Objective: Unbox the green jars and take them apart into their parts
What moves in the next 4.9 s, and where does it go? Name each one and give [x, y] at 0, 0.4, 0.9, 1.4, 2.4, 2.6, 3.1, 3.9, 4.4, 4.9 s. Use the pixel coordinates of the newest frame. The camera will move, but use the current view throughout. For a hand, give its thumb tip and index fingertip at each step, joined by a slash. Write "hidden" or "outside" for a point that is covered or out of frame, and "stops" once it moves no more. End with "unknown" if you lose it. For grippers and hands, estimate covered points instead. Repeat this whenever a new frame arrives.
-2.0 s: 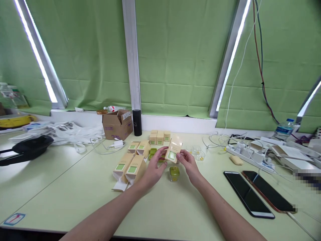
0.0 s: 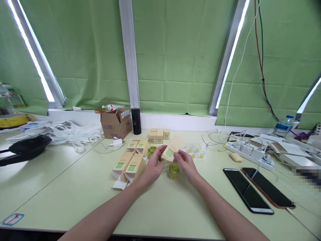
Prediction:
beige carton with green label: [172, 149] [173, 148] [174, 148] [173, 150] [173, 151] [174, 151] [176, 153] [174, 162] [164, 146] [169, 136]
left hand: [167, 164]/[168, 148] [168, 157]/[168, 147] [168, 162]/[169, 146] [169, 160]/[167, 147] [173, 160]/[166, 146] [169, 157]/[166, 147] [165, 152]/[166, 150] [162, 157]/[165, 160] [163, 154]/[160, 153] [162, 148]/[161, 147]
right hand: [175, 152]/[173, 156] [175, 151]/[173, 154] [179, 149]/[176, 158] [177, 150]/[176, 156] [177, 150]/[172, 153] [178, 149]/[172, 155] [178, 150]/[175, 152] [179, 151]/[180, 148] [177, 153]/[178, 144] [177, 143]/[177, 141]

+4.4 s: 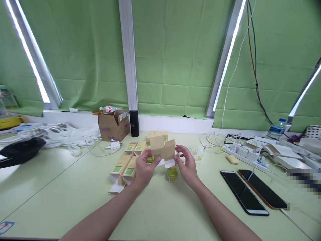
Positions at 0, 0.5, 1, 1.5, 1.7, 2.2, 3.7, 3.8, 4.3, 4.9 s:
beige carton with green label: [163, 149] [168, 139] [189, 137] [189, 139] stops
green jar lid: [172, 173] [172, 173] [172, 173] [172, 173] [172, 173] [173, 171] [170, 162] [170, 162] [174, 164] [171, 163]
clear jar base: [172, 179] [172, 179] [172, 179] [172, 179] [172, 179] [173, 179] [174, 164] [175, 160] [177, 159] [176, 162]
left hand: [162, 157]/[158, 156] [161, 151]/[160, 149] [163, 157]/[164, 157] [163, 159]/[165, 158] [163, 159]/[165, 159] [172, 177]/[173, 164] [167, 159]/[166, 159] [167, 159]/[167, 161] [168, 169]/[173, 171] [165, 162]/[165, 164]
right hand: [175, 156]/[177, 147] [175, 146]/[176, 144] [192, 134]/[194, 134] [191, 137]/[192, 136] [189, 138]/[190, 138] [194, 137]/[191, 134] [175, 165]/[173, 154] [174, 166]/[175, 154] [179, 169]/[179, 154] [176, 170]/[175, 155]

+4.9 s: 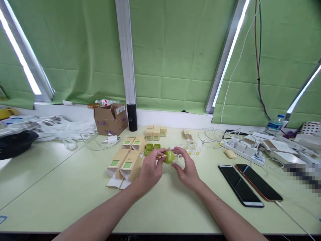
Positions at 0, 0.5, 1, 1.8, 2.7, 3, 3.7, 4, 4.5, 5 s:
green jar lid: [169, 157] [159, 150] [160, 151] [160, 152] [168, 158] [172, 154] [161, 154] [162, 155] stops
clear jar base: [175, 157] [182, 153] [202, 155] hidden [199, 157] stops
left hand: [163, 156]/[163, 158] [159, 145]/[155, 150] [160, 147]/[155, 151] [162, 152]/[157, 152] [163, 156]/[163, 149] [167, 157]/[167, 148] [170, 161]/[166, 150] [170, 162]/[166, 151] [167, 157]/[167, 150] [165, 157]/[168, 151]
right hand: [174, 164]/[174, 150] [183, 158]/[183, 148] [204, 159]/[200, 150] [184, 151]/[181, 143] [165, 159]/[166, 151] [166, 157]/[171, 147] [172, 158]/[167, 149] [172, 160]/[165, 150] [172, 159]/[166, 152] [169, 159]/[165, 151]

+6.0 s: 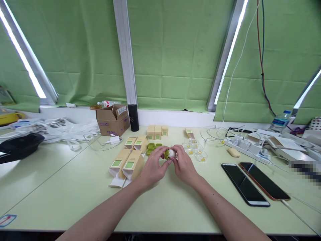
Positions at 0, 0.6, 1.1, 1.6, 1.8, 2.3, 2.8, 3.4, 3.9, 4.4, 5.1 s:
green jar lid: [167, 154] [169, 152] [164, 149] [163, 148] [163, 148] [164, 147] [165, 146] [169, 152] [173, 153] stops
white inner jar cup: [172, 153] [177, 147] [184, 144] [184, 150] [184, 154] [183, 157] [182, 156] hidden hidden hidden hidden
left hand: [169, 159]/[170, 149] [167, 156]/[167, 146] [164, 152]/[162, 143] [163, 151]/[161, 143] [164, 152]/[161, 143] [166, 153]/[161, 144] [166, 150]/[162, 143] [166, 148]/[170, 155] [170, 153]/[170, 154] [167, 156]/[169, 150] [167, 155]/[168, 153]
right hand: [172, 156]/[169, 150] [181, 145]/[176, 146] [184, 147]/[183, 140] [190, 153]/[185, 146] [193, 158]/[185, 154] [192, 161]/[183, 155] [183, 153]/[179, 147] [170, 161]/[172, 147] [172, 159]/[173, 149] [172, 160]/[172, 150] [172, 160]/[170, 150]

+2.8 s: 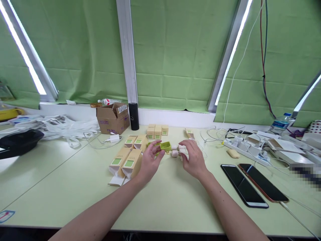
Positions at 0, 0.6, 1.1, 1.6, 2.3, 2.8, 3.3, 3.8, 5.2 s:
green jar lid: [166, 146] [169, 151] [173, 153] [173, 154] [172, 154] [171, 156] [171, 155] [172, 152] [171, 156]
left hand: [166, 150]/[162, 143] [166, 148]/[170, 155] [170, 153]/[170, 153] [167, 156]/[169, 149] [167, 155]/[168, 153] [167, 155]/[167, 156] [168, 155]/[167, 156] [167, 157]/[167, 147] [168, 161]/[171, 152]
right hand: [183, 153]/[179, 146] [170, 161]/[172, 146] [171, 158]/[173, 149] [172, 160]/[172, 150] [172, 160]/[170, 150] [170, 162]/[169, 151] [170, 161]/[168, 150] [172, 158]/[172, 143] [177, 155]/[172, 157]

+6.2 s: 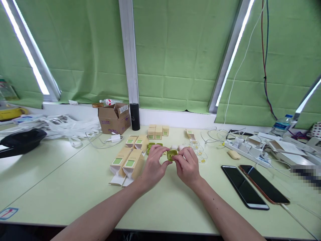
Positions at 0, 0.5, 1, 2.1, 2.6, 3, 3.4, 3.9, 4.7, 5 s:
green jar lid: [172, 155] [170, 154] [163, 146] [157, 143] [162, 157] stops
left hand: [168, 159]/[170, 151] [166, 158]/[169, 150] [163, 151]/[160, 141] [158, 143]/[156, 148] [156, 162]/[157, 168] [153, 165]/[155, 170] [153, 165]/[155, 168] [152, 165]/[155, 167] [157, 158]/[159, 163] [157, 155]/[160, 160]
right hand: [177, 157]/[172, 160] [176, 158]/[172, 160] [181, 152]/[177, 153] [171, 157]/[169, 160] [171, 157]/[170, 159] [171, 157]/[169, 160] [171, 156]/[169, 159] [171, 154]/[170, 156] [180, 158]/[176, 154] [180, 157]/[176, 152]

